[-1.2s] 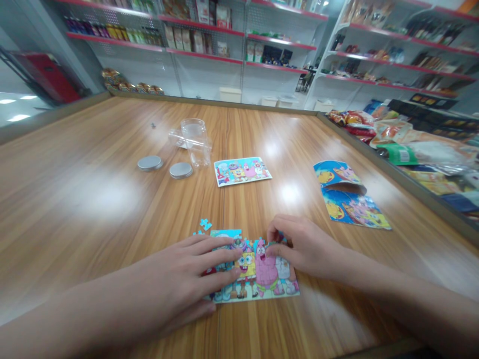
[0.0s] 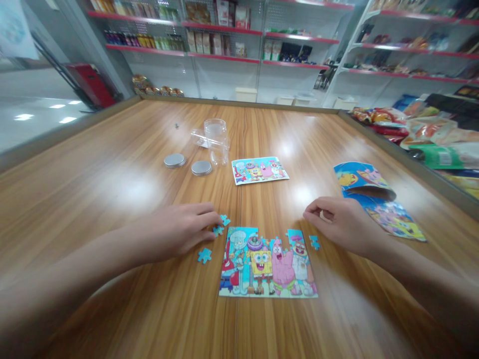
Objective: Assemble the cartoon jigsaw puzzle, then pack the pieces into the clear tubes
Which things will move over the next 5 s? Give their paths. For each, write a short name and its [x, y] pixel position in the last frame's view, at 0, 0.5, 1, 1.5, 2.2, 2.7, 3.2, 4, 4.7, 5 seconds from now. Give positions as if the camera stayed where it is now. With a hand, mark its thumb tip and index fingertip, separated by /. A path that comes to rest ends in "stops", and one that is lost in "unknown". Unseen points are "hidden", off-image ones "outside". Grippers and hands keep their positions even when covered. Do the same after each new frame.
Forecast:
small turquoise puzzle piece: [218, 230] [216, 236] [251, 237] [285, 238] [290, 234] [286, 243] hidden hidden hidden hidden
left hand: [213, 234]/[218, 231] [211, 236]/[211, 237] [260, 291]/[277, 293] [247, 281]/[262, 272] [247, 280]/[265, 272] [246, 282]/[265, 273] [246, 281]/[267, 272] [221, 221]/[230, 219] [229, 228]/[232, 234] [261, 274]/[265, 279]
right hand: [309, 215]/[310, 220] [305, 218]/[306, 224] [269, 294]/[268, 282] [292, 238]/[294, 243] [295, 245]/[298, 248] [287, 246]/[290, 248] [291, 244]/[292, 249] [296, 244]/[297, 252] [289, 244]/[287, 243] [277, 277]/[275, 281]

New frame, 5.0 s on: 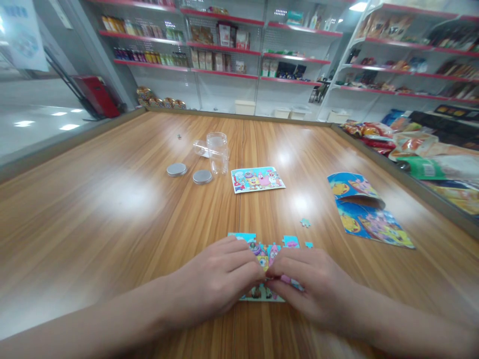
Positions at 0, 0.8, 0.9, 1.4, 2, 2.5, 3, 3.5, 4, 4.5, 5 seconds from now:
cartoon jigsaw puzzle: [264, 264] [265, 276] [266, 276] [268, 278] [277, 284] [265, 272] [266, 271] [266, 271] [266, 271] [275, 280] [277, 283]
small turquoise puzzle piece: hidden [282, 242] [279, 245] [276, 248] [269, 252] [294, 222] [288, 227] stops
small turquoise puzzle piece: [205, 264] [205, 264] [205, 264] [205, 264] [205, 264] [205, 264] [205, 264] [238, 258] [268, 253] [268, 249] [271, 248]
left hand: [259, 279]/[262, 284] [237, 289]/[259, 278] [237, 290]/[259, 279] [238, 296]/[260, 283] [245, 312]/[272, 289] [235, 293]/[262, 278] [207, 255]/[212, 243] [207, 264]/[206, 268] [247, 287]/[263, 271] [243, 316]/[270, 282] [244, 318]/[268, 285]
right hand: [273, 283]/[272, 286] [289, 240]/[279, 236] [286, 245]/[281, 244] [280, 245]/[276, 250] [276, 250]/[272, 254] [298, 220]/[289, 220] [304, 221]/[304, 224] [293, 233]/[295, 238] [276, 250]/[272, 250] [273, 248]/[270, 250] [277, 245]/[275, 249]

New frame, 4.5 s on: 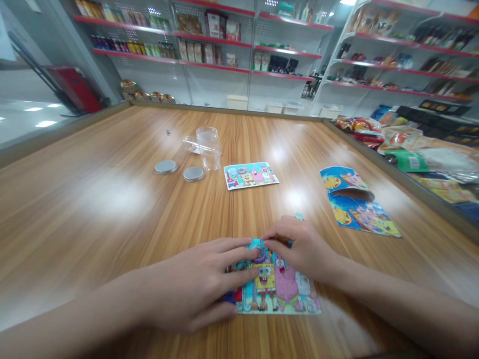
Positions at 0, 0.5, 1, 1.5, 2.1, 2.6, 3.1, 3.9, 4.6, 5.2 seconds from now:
small turquoise puzzle piece: [263, 244] [265, 244] [265, 245] [264, 245] [264, 245] [263, 248] [265, 247] [272, 241] stops
left hand: [238, 312]/[264, 277] [240, 314]/[263, 279] [240, 316]/[268, 277] [242, 315]/[269, 277] [243, 316]/[273, 278] [245, 317]/[274, 280] [242, 317]/[270, 279] [229, 305]/[259, 271] [233, 305]/[262, 273] [233, 306]/[263, 273]
right hand: [267, 243]/[265, 245] [271, 240]/[269, 244] [267, 250]/[267, 245] [268, 247]/[268, 246] [269, 247]/[270, 246] [268, 250]/[264, 248] [271, 246]/[269, 246] [277, 238]/[275, 240] [273, 237]/[273, 240] [279, 226]/[274, 228]

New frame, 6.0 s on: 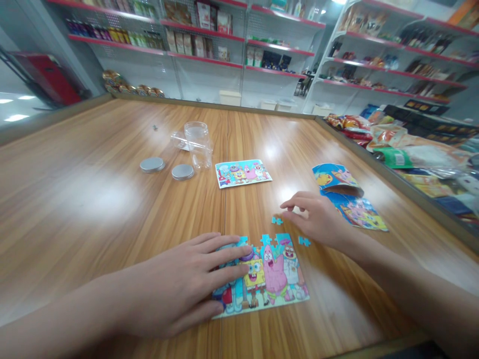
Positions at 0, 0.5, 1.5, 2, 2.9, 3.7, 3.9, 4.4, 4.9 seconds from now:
turquoise patterned puzzle piece: hidden hidden hidden hidden [283, 222] [254, 242] stops
small turquoise puzzle piece: [277, 220] [276, 226] [273, 240] [274, 239] [274, 239] hidden hidden hidden hidden
right hand: [285, 212]/[281, 211] [280, 227]/[282, 229] [278, 237]/[276, 238] [281, 227]/[282, 231] [287, 224]/[290, 222] [261, 242]/[257, 240] [260, 241]/[258, 239] [275, 251]/[252, 249] [279, 248]/[268, 256]

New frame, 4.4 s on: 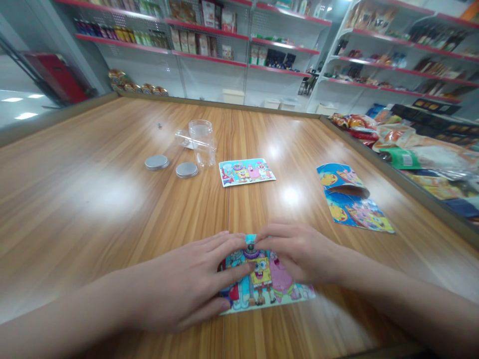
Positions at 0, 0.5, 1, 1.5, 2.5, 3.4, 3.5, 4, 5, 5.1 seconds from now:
cartoon jigsaw puzzle: [265, 269] [265, 269] [265, 269] [265, 269] [265, 269] [262, 265] [261, 260] [258, 241] [253, 233] [253, 233]
small turquoise puzzle piece: hidden hidden [305, 239] [293, 239] [265, 239] hidden hidden hidden hidden hidden
left hand: [230, 305]/[258, 271] [231, 305]/[262, 269] [228, 305]/[258, 270] [229, 304]/[260, 270] [230, 305]/[258, 270] [228, 298]/[260, 263] [227, 292]/[257, 259] [218, 266]/[238, 224] stops
right hand: [278, 250]/[255, 248] [283, 247]/[271, 255] [310, 245]/[315, 239] [293, 227]/[287, 226] [270, 237]/[268, 240] [259, 311]/[245, 234] [258, 300]/[246, 231] [282, 272]/[265, 208] [285, 264]/[266, 222] [285, 265]/[266, 221]

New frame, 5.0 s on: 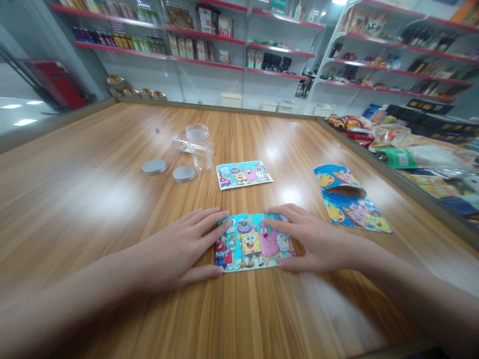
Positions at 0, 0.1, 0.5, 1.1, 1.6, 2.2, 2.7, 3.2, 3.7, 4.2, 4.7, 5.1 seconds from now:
left hand: [218, 270]/[234, 227] [219, 269]/[236, 225] [222, 270]/[245, 230] [235, 250]/[241, 211] [227, 236]/[235, 216] [221, 218]/[226, 217] [219, 219]/[230, 214] [213, 216]/[224, 215] [217, 211]/[220, 208] [223, 212]/[219, 212] [215, 206]/[215, 209] [211, 152]/[186, 131]
right hand: [283, 266]/[263, 225] [283, 267]/[264, 223] [263, 284]/[247, 227] [248, 274]/[244, 217] stops

